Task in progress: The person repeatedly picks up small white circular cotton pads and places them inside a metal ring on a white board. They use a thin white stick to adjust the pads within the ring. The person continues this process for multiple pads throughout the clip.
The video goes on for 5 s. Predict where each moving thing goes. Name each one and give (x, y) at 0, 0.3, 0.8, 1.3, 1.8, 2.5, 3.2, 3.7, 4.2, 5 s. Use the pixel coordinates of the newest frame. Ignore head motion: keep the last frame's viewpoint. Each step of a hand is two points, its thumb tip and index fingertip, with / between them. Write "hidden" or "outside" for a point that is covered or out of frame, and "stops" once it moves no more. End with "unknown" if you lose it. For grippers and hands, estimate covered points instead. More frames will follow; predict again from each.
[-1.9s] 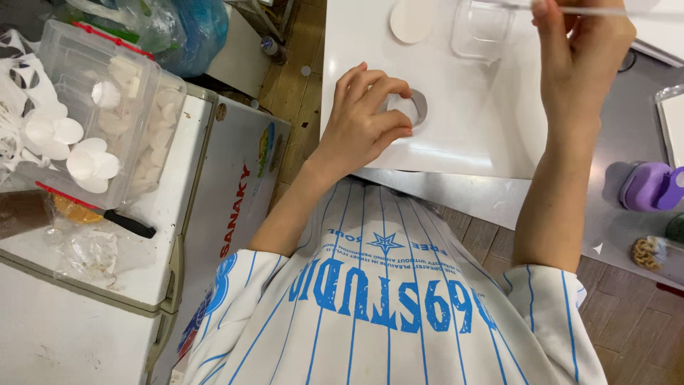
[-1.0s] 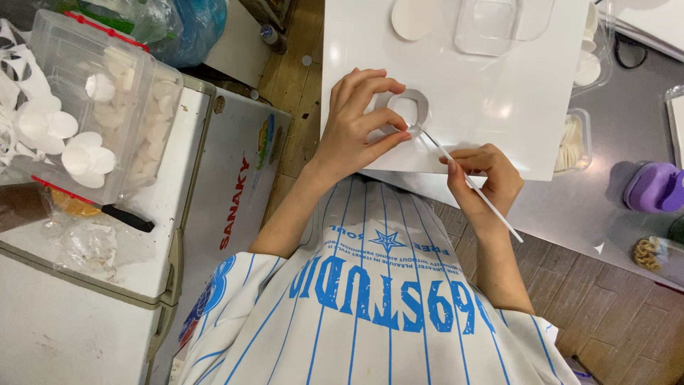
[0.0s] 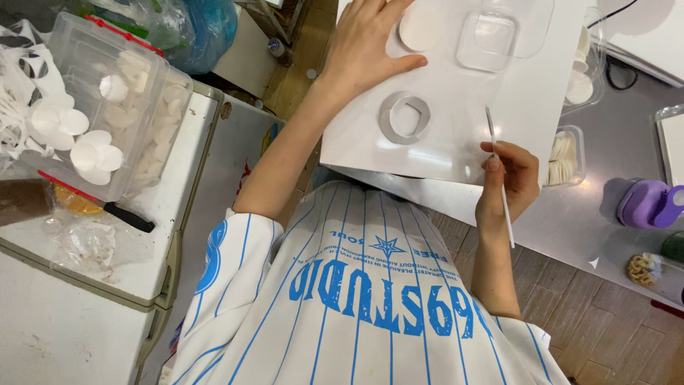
thin white brush: (500, 176) (499, 177) (495, 154) (496, 137) (462, 143) (457, 138) (457, 136) (448, 130) (477, 115) (569, 28)
white paper disc: (419, 28) (420, 27) (450, 107) (421, 127) (400, 142) (398, 136) (396, 136) (401, 133) hidden hidden
left hand: (421, 61)/outside (423, 55)/(418, 2) (452, 132)/(457, 78) (396, 141)/(392, 131) (394, 136)/(380, 141) (388, 131)/(377, 139) (389, 133)/(377, 134) (403, 138)/(394, 132) (404, 134)/(394, 128) (409, 144)/(407, 134)
right hand: (494, 157)/(500, 149) (492, 156)/(497, 149) (468, 145)/(475, 120) (455, 127)/(469, 122) (418, 135)/(454, 135) (419, 122)/(449, 132) (412, 125)/(447, 132) (417, 136)/(426, 139) (428, 138)/(442, 109) (566, 13)/(544, 34)

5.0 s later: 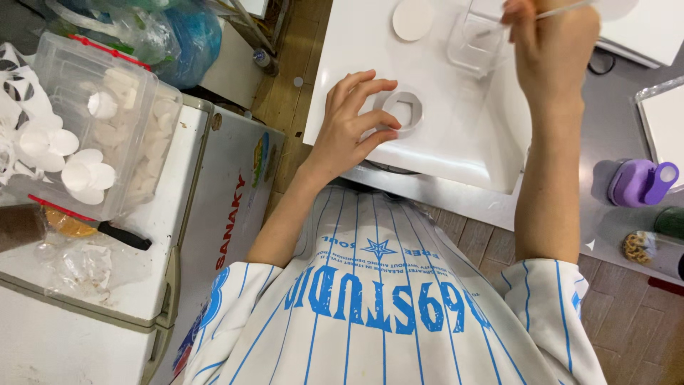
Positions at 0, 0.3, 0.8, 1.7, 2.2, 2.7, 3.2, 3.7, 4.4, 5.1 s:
thin white brush: (540, 16) (549, 87) (464, 173) (480, 169) (490, 160) (491, 156) (455, 142) (447, 138) stops
white paper disc: (413, 19) (413, 19) (413, 19) (413, 19) (405, 14) (420, 93) (396, 128) (390, 126) (390, 129) (401, 127)
left hand: (397, 139)/(393, 129) (393, 136)/(389, 129) (393, 134)/(388, 124) (390, 133)/(384, 122) (415, 42)/outside (428, 131)/(421, 66) (382, 125)/(371, 97) (379, 124)/(364, 99) (392, 131)/(387, 126) (407, 134)/(395, 128)
right hand: (535, 2)/(517, 23) (520, 80)/(520, 69) (435, 149)/(445, 152) (454, 138)/(464, 141) (479, 132)/(483, 126) (466, 142)/(463, 126) (412, 122)/(427, 122) (410, 115)/(436, 127) (406, 118)/(435, 126) (412, 130)/(430, 134)

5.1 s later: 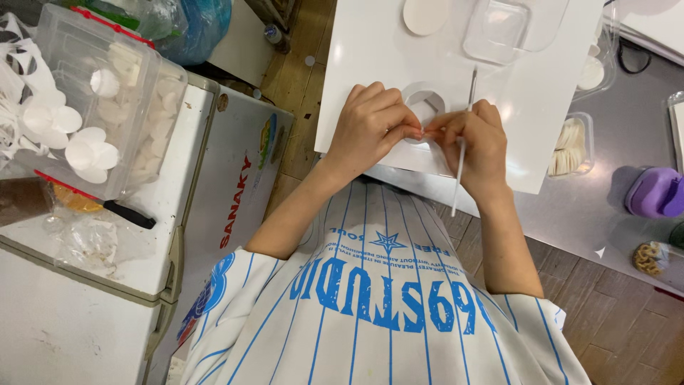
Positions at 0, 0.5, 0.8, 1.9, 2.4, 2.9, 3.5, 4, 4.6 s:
thin white brush: (464, 141) (619, 82) (596, 13) (486, 175) (507, 173) (505, 166) (491, 148) (492, 122) (487, 126)
ring-shaped white paper flower: (422, 108) (425, 108) (429, 100) (421, 95) (421, 99) (424, 92) stops
white paper disc: (425, 14) (425, 14) (425, 14) (425, 14) (425, 14) (426, 7) (439, 127) (430, 125) (426, 126)
left hand: (425, 137)/(412, 130) (425, 134)/(417, 125) (421, 123)/(421, 115) (415, 124)/(409, 117) (418, 126)/(409, 114) (427, 38)/outside (443, 154)/(442, 94) (413, 119)/(403, 93) (410, 119)/(400, 94)
right hand: (431, 132)/(449, 139) (608, 48)/(604, 52) (556, 11)/(553, 19) (471, 151)/(472, 149) (498, 145)/(503, 142) (500, 142)/(501, 138) (450, 139)/(459, 124) (448, 114)/(468, 121) (444, 113)/(473, 128)

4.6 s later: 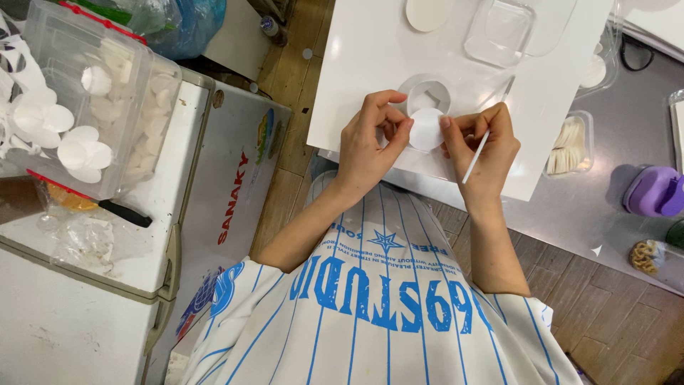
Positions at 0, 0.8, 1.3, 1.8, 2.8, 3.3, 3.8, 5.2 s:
thin white brush: (488, 130) (482, 111) (485, 105) (564, 117) (491, 179) (482, 181) (507, 164) (467, 139)
ring-shaped white paper flower: (425, 97) (427, 102) (429, 105) (433, 115) (421, 98) (424, 99) (418, 95) (418, 95)
white paper disc: (427, 11) (427, 11) (427, 11) (427, 11) (427, 11) (427, 11) (437, 1) (413, 126)
left hand: (411, 122)/(401, 97) (426, 125)/(417, 122) (422, 125)/(408, 118) (422, 129)/(415, 124) (420, 125)/(413, 116) (419, 121)/(412, 118) (440, 33)/outside (401, 116)/(392, 95)
right hand: (446, 116)/(474, 133) (441, 126)/(451, 134) (452, 129)/(466, 130) (564, 121)/(545, 59) (466, 156)/(474, 155) (465, 161)/(470, 157) (493, 140)/(497, 123) (434, 114)/(458, 129)

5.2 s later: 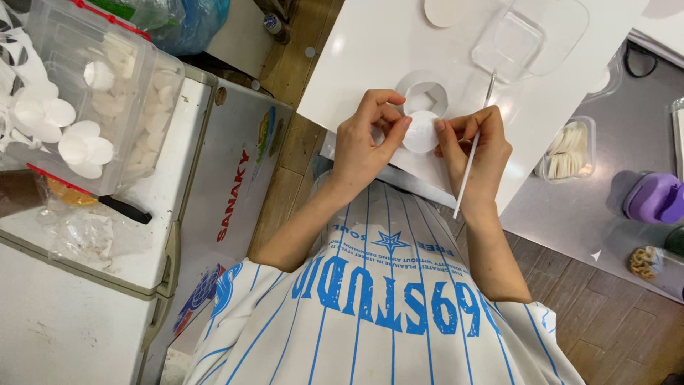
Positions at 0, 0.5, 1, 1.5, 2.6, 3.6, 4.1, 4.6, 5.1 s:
thin white brush: (474, 144) (476, 142) (473, 140) (478, 133) (653, 59) (500, 188) (502, 184) (519, 173) (532, 184)
ring-shaped white paper flower: (423, 96) (423, 96) (425, 95) (430, 99) (437, 112) (433, 108) stops
left hand: (407, 120)/(399, 99) (408, 120)/(400, 101) (411, 120)/(407, 109) (430, 125)/(423, 122) (436, 137)/(427, 128) (436, 137)/(432, 123) (436, 136)/(432, 124) (457, 39)/outside (462, 24)/outside
right hand: (442, 119)/(465, 134) (442, 116)/(466, 132) (439, 116)/(468, 132) (443, 124)/(458, 128) outside/(639, 51) (481, 163)/(484, 162) (480, 157)/(483, 160) (507, 144)/(509, 141) (533, 150)/(520, 138)

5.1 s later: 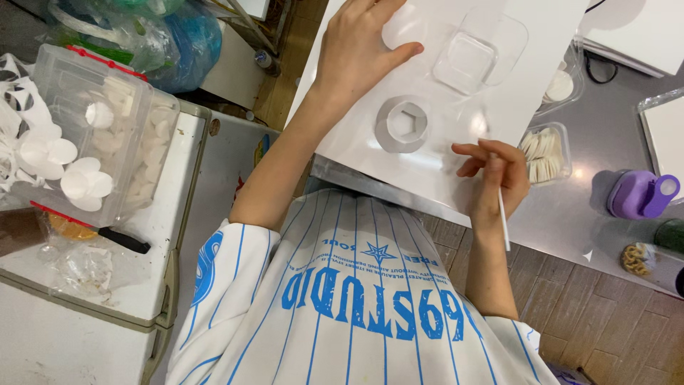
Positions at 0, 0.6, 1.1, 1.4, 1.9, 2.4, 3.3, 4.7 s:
thin white brush: (499, 187) (496, 169) (454, 147) (456, 144) (456, 141) (456, 142) (469, 129) (474, 185)
white paper disc: (403, 30) (403, 157) (397, 157) (397, 148) (397, 147) (397, 147) (407, 144) hidden
left hand: (418, 48)/outside (406, 147)/(402, 136) (388, 146)/(375, 148) (386, 140)/(374, 147) (387, 140)/(375, 147) (386, 140)/(374, 141) (402, 146)/(392, 141) (403, 151)/(391, 140)
right hand: (495, 156)/(484, 146) (463, 147)/(470, 138) (413, 140)/(439, 152) (416, 133)/(444, 147) (414, 132)/(443, 146) (413, 133)/(441, 147) (417, 158)/(436, 135) (456, 164)/(455, 161)

